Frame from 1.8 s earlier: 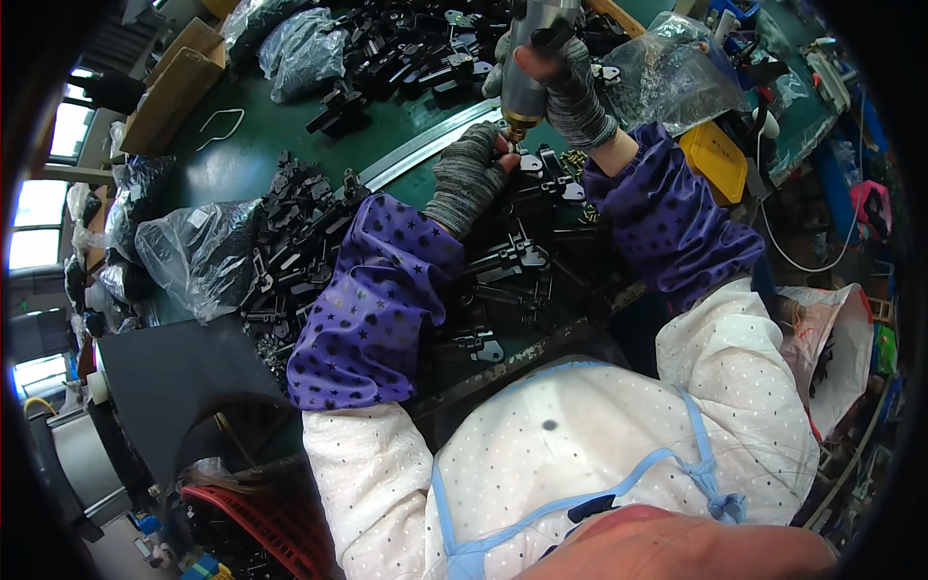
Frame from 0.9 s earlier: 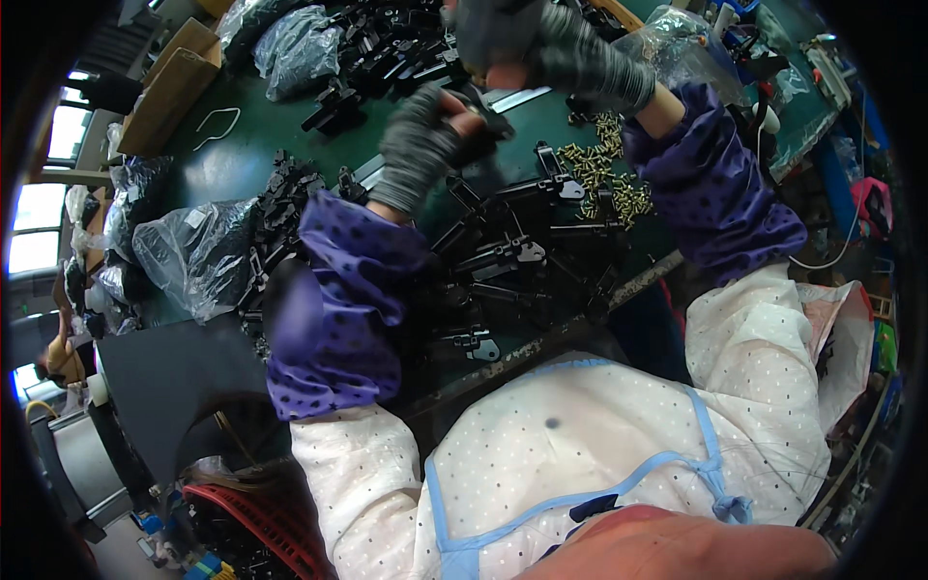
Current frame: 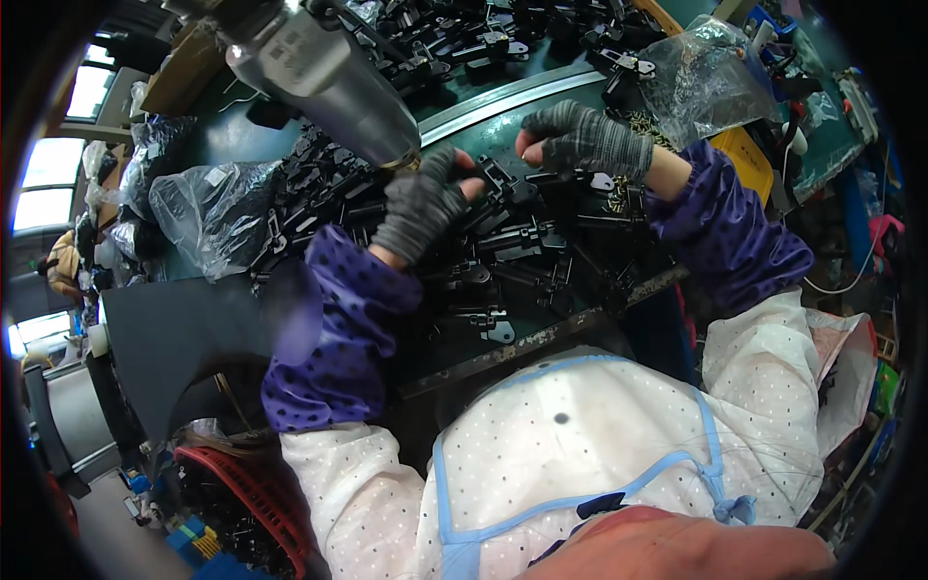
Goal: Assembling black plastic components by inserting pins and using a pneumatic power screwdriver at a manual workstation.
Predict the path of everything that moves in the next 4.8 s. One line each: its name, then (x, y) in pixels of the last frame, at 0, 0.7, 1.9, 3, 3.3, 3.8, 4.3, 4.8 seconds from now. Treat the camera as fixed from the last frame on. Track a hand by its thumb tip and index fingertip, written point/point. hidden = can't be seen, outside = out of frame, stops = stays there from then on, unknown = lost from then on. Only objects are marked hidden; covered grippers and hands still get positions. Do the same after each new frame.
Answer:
silver pneumatic screwdriver: (331, 84) (331, 84) (516, 86) (497, 39) (462, 41) stops
black hinged latch component: (497, 193) (499, 187) (517, 196) (503, 166) (454, 56) hidden hidden hidden
black hinged latch component: (580, 177) (580, 177) (580, 177) (580, 177) (566, 180) (525, 141) (526, 132) (526, 132)
black hinged latch component: (525, 236) (525, 236) (525, 236) (525, 236) (525, 236) (544, 230) (510, 203) (510, 203)
left hand: (476, 187)/(463, 166) (509, 202)/(491, 188) (517, 194)/(500, 186) (502, 160)/(482, 151) (455, 57)/(440, 48) (530, 247)/(530, 213) (301, 166)/(288, 165) (442, 133)/(437, 110)
right hand: (531, 160)/(523, 158) (510, 177)/(505, 176) (496, 88)/(463, 62) (522, 124)/(498, 51) (581, 193)/(558, 152) (542, 157)/(524, 111) (599, 171)/(595, 158) (594, 131)/(588, 123)

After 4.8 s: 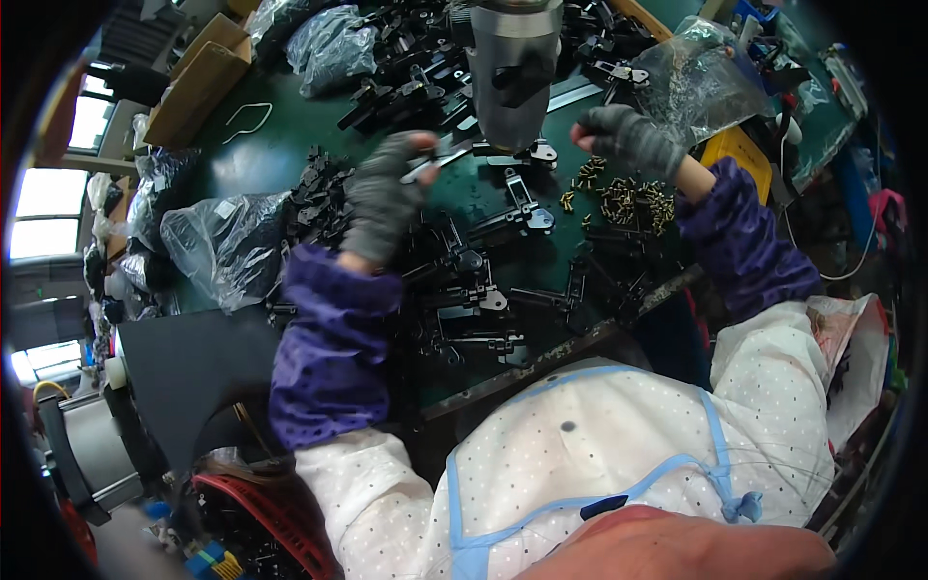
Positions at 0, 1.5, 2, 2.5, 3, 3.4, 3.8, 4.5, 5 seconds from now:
silver pneumatic screwdriver: (512, 75) (447, 39) (502, 61) (507, 64) (474, 62) (485, 65) (500, 72) (490, 64) (504, 66)
black hinged latch component: (523, 155) (494, 157) (503, 157) stops
left hand: (437, 164)/(429, 141) (486, 147)/(479, 141) (495, 155)/(482, 151) (496, 155)/(483, 150) (494, 154)/(479, 151) (498, 154)/(481, 150) (499, 159)/(482, 151) (501, 158)/(494, 145) (499, 159)/(491, 151)
right hand: (584, 145)/(578, 137) (427, 76)/(428, 9) (499, 53)/(486, 39) (509, 58)/(498, 41) (470, 57)/(446, 34) (477, 57)/(458, 38) (458, 97)/(468, 39) (469, 55)/(454, 31) (479, 51)/(476, 27)

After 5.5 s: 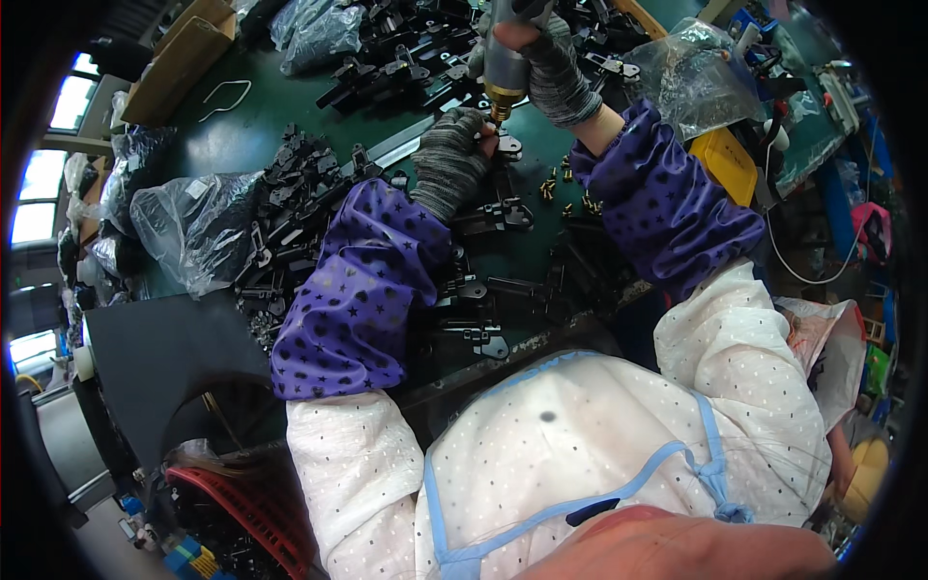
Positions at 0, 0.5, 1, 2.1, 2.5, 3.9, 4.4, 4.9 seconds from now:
silver pneumatic screwdriver: (510, 52) (494, 48) (470, 51) (500, 68) (500, 68) (532, 114) (513, 114) (500, 55)
black hinged latch component: (500, 145) (501, 145) (499, 147) (464, 165) stops
left hand: (490, 141)/(483, 129) (488, 150)/(476, 132) (493, 143)/(476, 126) (322, 168)/(322, 152) (326, 162)/(323, 137) (506, 215)/(494, 201) (505, 216)/(491, 201) (495, 206)/(480, 195)
right hand: (494, 33)/(499, 1) (481, 28)/(472, 6) (451, 37)/(436, 25) (554, 190)/(554, 174) (548, 177)/(546, 168) (522, 110)/(487, 66) (488, 135)/(474, 104) (499, 133)/(468, 78)

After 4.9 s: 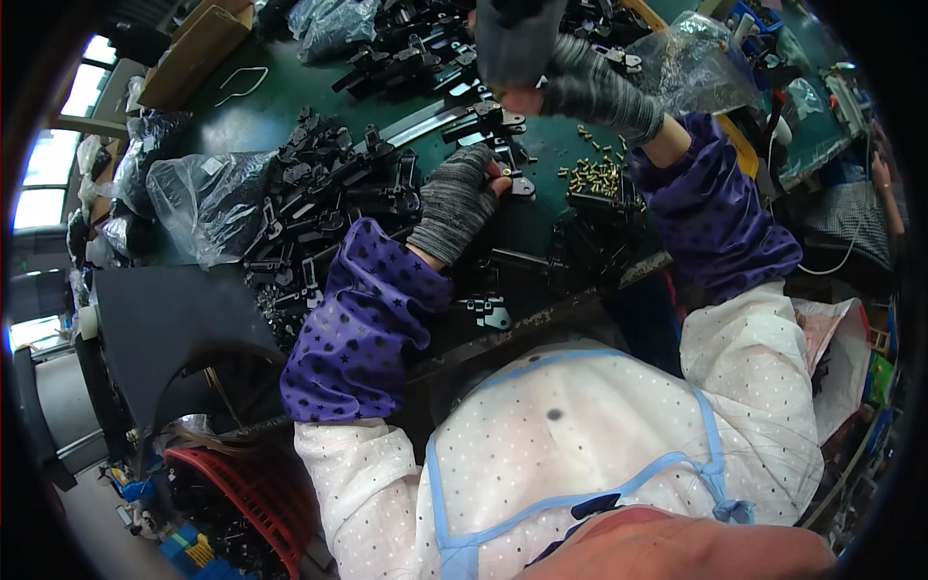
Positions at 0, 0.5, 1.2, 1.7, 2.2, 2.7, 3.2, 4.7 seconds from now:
silver pneumatic screwdriver: (515, 36) (471, 26) (471, 26) (471, 26) (471, 26) (471, 26) (471, 26) (505, 35)
black hinged latch component: (487, 123) (520, 55) hidden hidden hidden hidden hidden hidden
black hinged latch component: (508, 183) (484, 137) hidden hidden hidden hidden hidden hidden
black hinged latch component: hidden hidden (627, 222) (549, 157) (503, 143) (503, 143) (503, 143) (516, 143)
black hinged latch component: hidden hidden (620, 247) (545, 178) (513, 197) stops
black hinged latch component: (541, 265) (541, 265) (541, 265) (544, 232) (542, 247) stops
left hand: (507, 184)/(493, 172) (476, 139)/(471, 119) (529, 264)/(542, 211) (532, 260)/(552, 229) (341, 123)/(335, 111) (414, 117)/(410, 108) (438, 136)/(446, 121) (518, 142)/(504, 134)
right hand: (513, 107)/(485, 57) (527, 79)/(525, 45) (643, 245)/(605, 185) (567, 164)/(535, 143) (563, 139)/(537, 116) (554, 145)/(553, 133) (542, 134)/(537, 130) (482, 20)/outside

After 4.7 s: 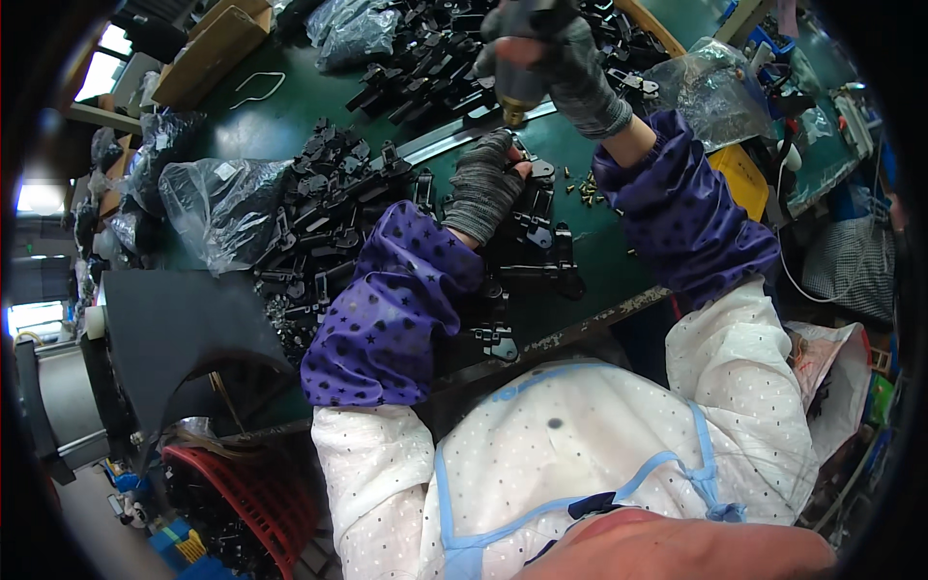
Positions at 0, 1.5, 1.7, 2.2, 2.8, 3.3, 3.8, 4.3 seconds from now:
silver pneumatic screwdriver: (523, 58) (565, 41) (565, 41) (565, 41) (565, 41) (565, 41) (565, 41) (432, 51)
left hand: (531, 165)/(517, 157) (347, 160)/(351, 144) (360, 164)/(365, 143) (468, 203)/(455, 180) (519, 215)/(519, 192) (512, 216)/(504, 198) (509, 221)/(509, 202) (509, 220)/(513, 202)
right hand: (503, 45)/outside (575, 189)/(570, 175) (580, 186)/(575, 178) (572, 177)/(569, 169) (553, 209)/(562, 203) (552, 191)/(546, 185) (525, 208)/(523, 198) (404, 86)/outside

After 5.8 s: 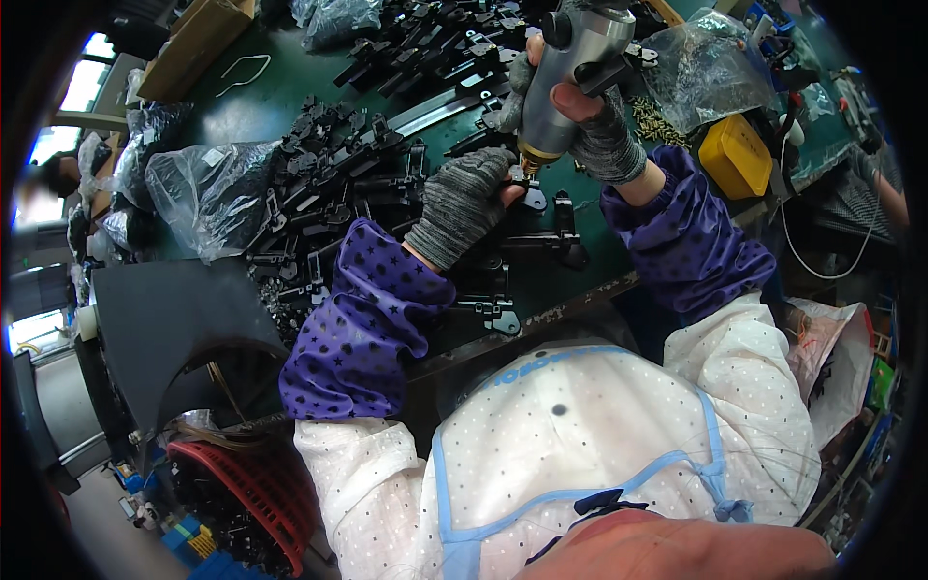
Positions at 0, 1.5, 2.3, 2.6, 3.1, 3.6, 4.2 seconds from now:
silver pneumatic screwdriver: (563, 84) (510, 86) (543, 89) (550, 96) (563, 93) (576, 98) (564, 95)
right hand: (548, 99)/(528, 58) (489, 97)/(491, 71) (527, 93)/(514, 66) (529, 109)/(513, 71) (550, 98)/(526, 63) (553, 112)/(540, 56) (544, 103)/(527, 51)

